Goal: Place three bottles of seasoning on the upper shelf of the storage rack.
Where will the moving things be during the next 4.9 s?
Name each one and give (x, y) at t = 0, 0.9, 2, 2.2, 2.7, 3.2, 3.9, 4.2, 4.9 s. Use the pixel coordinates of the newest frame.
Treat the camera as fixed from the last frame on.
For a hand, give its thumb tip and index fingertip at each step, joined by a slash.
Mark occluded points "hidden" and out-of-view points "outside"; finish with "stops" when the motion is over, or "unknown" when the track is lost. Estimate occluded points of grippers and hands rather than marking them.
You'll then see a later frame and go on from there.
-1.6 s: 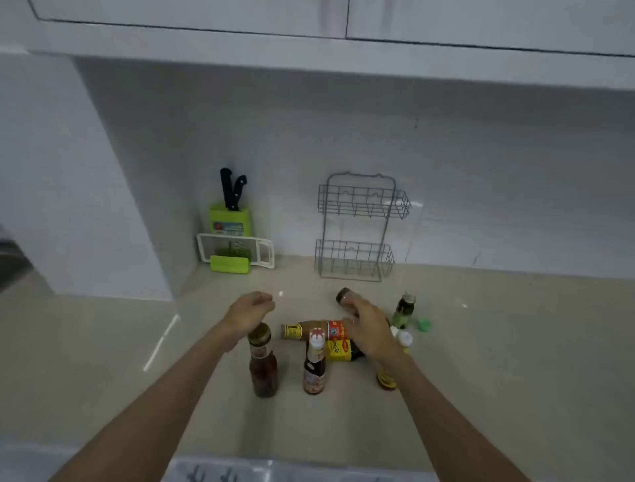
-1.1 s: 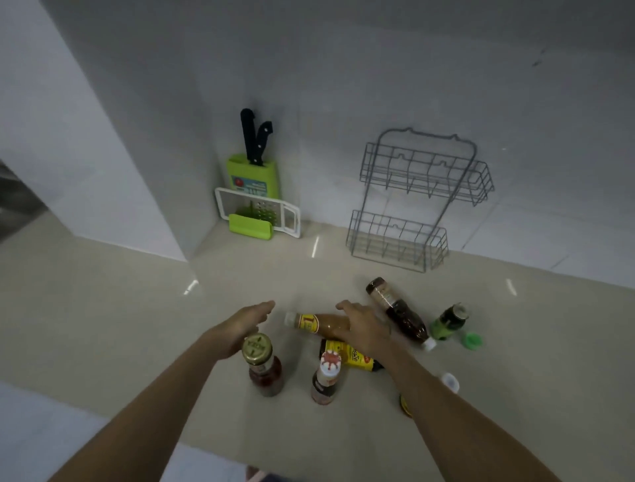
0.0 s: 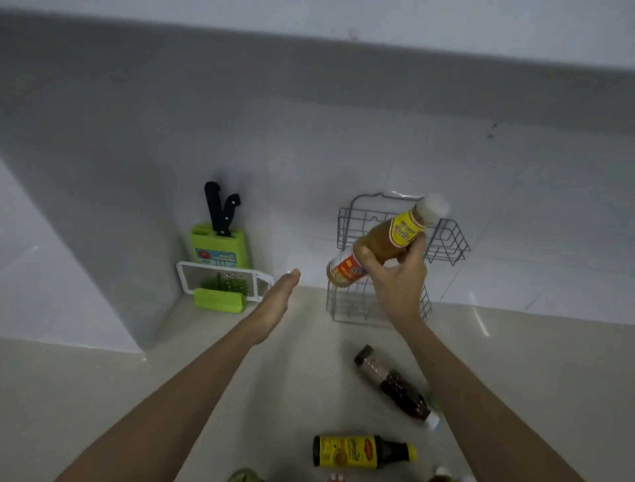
tall light-brown sauce bottle with red and yellow labels: (385, 241) (362, 195) stops
dark fish sauce bottle with white cap: (396, 387) (396, 387) (389, 374) (382, 363) (383, 306) (439, 195) (391, 210) stops
left hand: (296, 273)/(296, 272) (327, 212)/(346, 220) (322, 287)/(331, 293) (325, 285)/(334, 292) (323, 263)/(330, 266) (341, 209)/(340, 202) (345, 219)/(346, 206) stops
right hand: (359, 250)/(392, 226) (345, 202)/(362, 186) (402, 398)/(406, 362) (391, 385)/(400, 346) (391, 324)/(395, 296) (433, 180)/(452, 165) (383, 193)/(397, 183) (374, 232)/(389, 212) (374, 236)/(389, 220)

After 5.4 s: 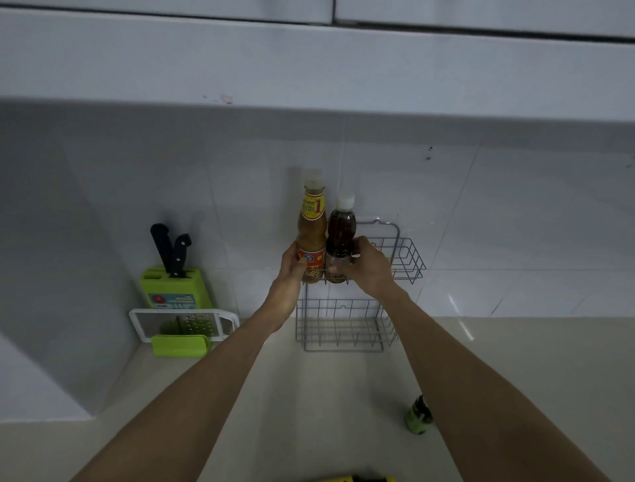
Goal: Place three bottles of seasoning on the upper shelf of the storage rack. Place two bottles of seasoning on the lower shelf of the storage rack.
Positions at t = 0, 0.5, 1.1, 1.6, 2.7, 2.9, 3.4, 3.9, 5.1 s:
Maggi sauce bottle with yellow cap: (350, 479) (350, 479) outside (328, 471) (368, 237) stops
ketchup bottle with gold cap: hidden outside outside outside outside outside outside outside (231, 470)
left hand: (302, 255)/(297, 239) (299, 354)/(306, 344) (276, 408)/(286, 396) (271, 401)/(281, 388) (321, 280)/(301, 236) (317, 284)/(299, 236) (294, 316)/(305, 300) outside (262, 460)/(257, 447)
right hand: (329, 268)/(347, 248) (332, 359)/(341, 340) (347, 471)/(328, 453) (318, 453)/(347, 458) (350, 249)/(366, 222) (348, 255)/(365, 227) (371, 280)/(381, 260) outside (226, 434)/(219, 400)

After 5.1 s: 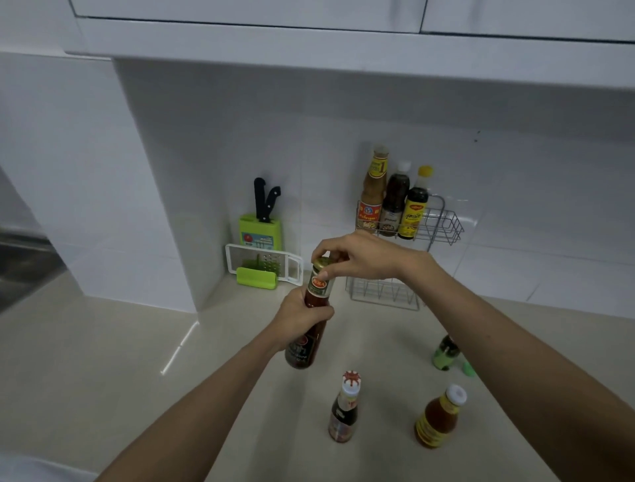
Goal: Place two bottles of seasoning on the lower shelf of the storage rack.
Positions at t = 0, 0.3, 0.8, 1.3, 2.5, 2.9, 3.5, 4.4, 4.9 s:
ketchup bottle with gold cap: (310, 318) (319, 313) (329, 292) (328, 300) (355, 258) (382, 270) (376, 256) (361, 263) (360, 264)
left hand: (331, 314)/(328, 307) (336, 315)/(336, 308) (347, 297)/(339, 293) (346, 300)/(339, 294) (362, 306)/(357, 293) (357, 312)/(355, 285) (355, 285)/(349, 270) (351, 290)/(355, 272) (349, 296)/(344, 275)
right hand: (319, 274)/(313, 261) (327, 271)/(327, 257) (337, 250)/(352, 251) (341, 243)/(346, 238) (352, 214)/(358, 225) (370, 272)/(381, 263) (361, 266)/(374, 256) (351, 263)/(361, 260) (368, 269)/(373, 260)

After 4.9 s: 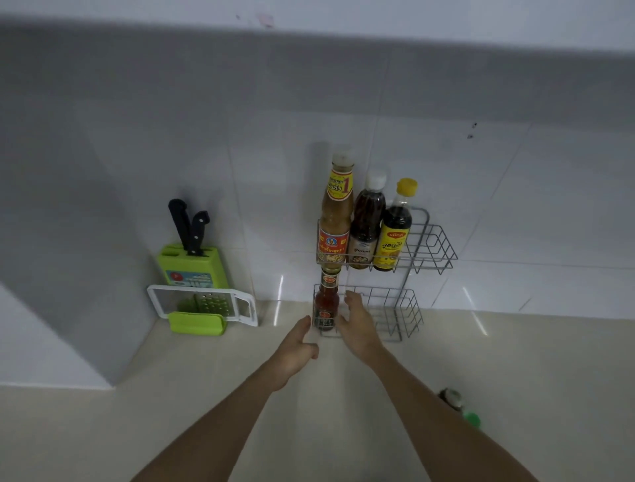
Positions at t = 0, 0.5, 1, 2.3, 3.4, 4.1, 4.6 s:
oyster sauce bottle with red-and-white cap: outside outside outside outside (387, 427) (374, 303) (354, 299)
left hand: (315, 354)/(307, 318) outside/(317, 465) outside outside outside/(380, 460) (334, 346)/(319, 301) (331, 342)/(320, 296)
right hand: (337, 313)/(342, 298) (327, 436)/(315, 431) outside (328, 401)/(358, 408) (389, 351)/(410, 375) (358, 317)/(371, 301) (344, 311)/(354, 291)

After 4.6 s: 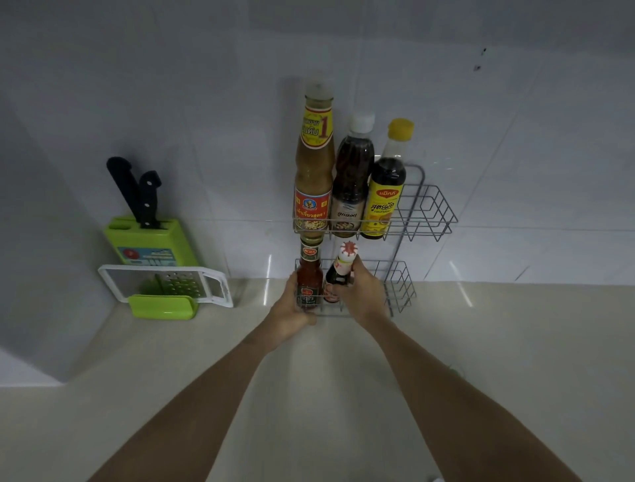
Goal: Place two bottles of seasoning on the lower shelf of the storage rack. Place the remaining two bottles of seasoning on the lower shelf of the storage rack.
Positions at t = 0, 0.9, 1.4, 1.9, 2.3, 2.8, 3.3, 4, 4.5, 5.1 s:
orange chili sauce bottle with yellow label and white cap: outside outside outside outside outside (466, 473) outside (422, 443) (435, 428) (388, 340)
left hand: (315, 321)/(301, 270) (307, 322)/(299, 274) outside/(402, 428) outside outside outside/(546, 478) outside (501, 476)/(481, 454) (522, 453)/(481, 429) (414, 403)/(390, 340)
right hand: (328, 286)/(340, 263) (343, 293)/(357, 261) (476, 419)/(457, 405) outside (481, 444)/(471, 435) (564, 405)/(525, 384) (543, 423)/(542, 428) (484, 346)/(487, 359) (453, 323)/(475, 348) (389, 346)/(388, 322)

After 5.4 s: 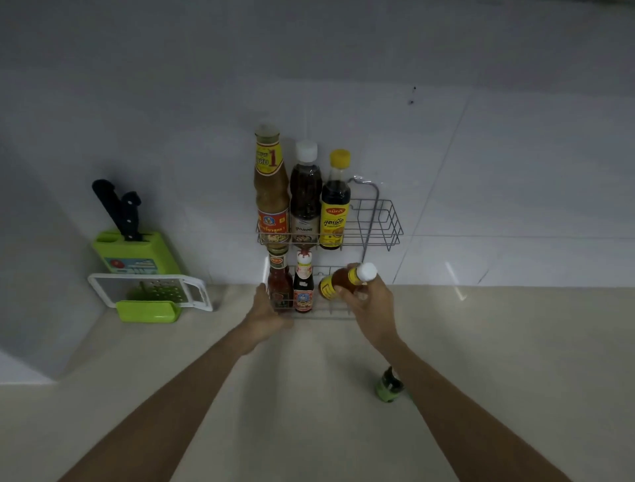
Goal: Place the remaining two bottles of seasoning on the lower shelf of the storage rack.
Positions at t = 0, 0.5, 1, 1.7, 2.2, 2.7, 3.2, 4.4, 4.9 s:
orange chili sauce bottle with yellow label and white cap: (346, 281) (328, 280) stops
small dark bottle with green label: (390, 385) (390, 385) (390, 385) (390, 385) (393, 377) (375, 371) (376, 378) (386, 397) (378, 378)
green bottle cap: (420, 393) (420, 393) (420, 393) (420, 393) (423, 366) (403, 350) (405, 352) (413, 362) hidden
left hand: (294, 324)/(270, 284) (288, 315)/(276, 274) (288, 318)/(275, 272) (362, 382)/(361, 340) (403, 395)/(399, 373) (394, 386)/(392, 357) (398, 393)/(394, 364) (409, 409)/(407, 379) (402, 395)/(394, 385)
right hand: (337, 290)/(349, 273) (320, 282)/(331, 273) (320, 289)/(329, 275) (420, 389)/(404, 366) (423, 378)/(426, 356) (411, 364)/(391, 342) (396, 365)/(398, 343) (392, 370)/(403, 352) (390, 333)/(397, 336)

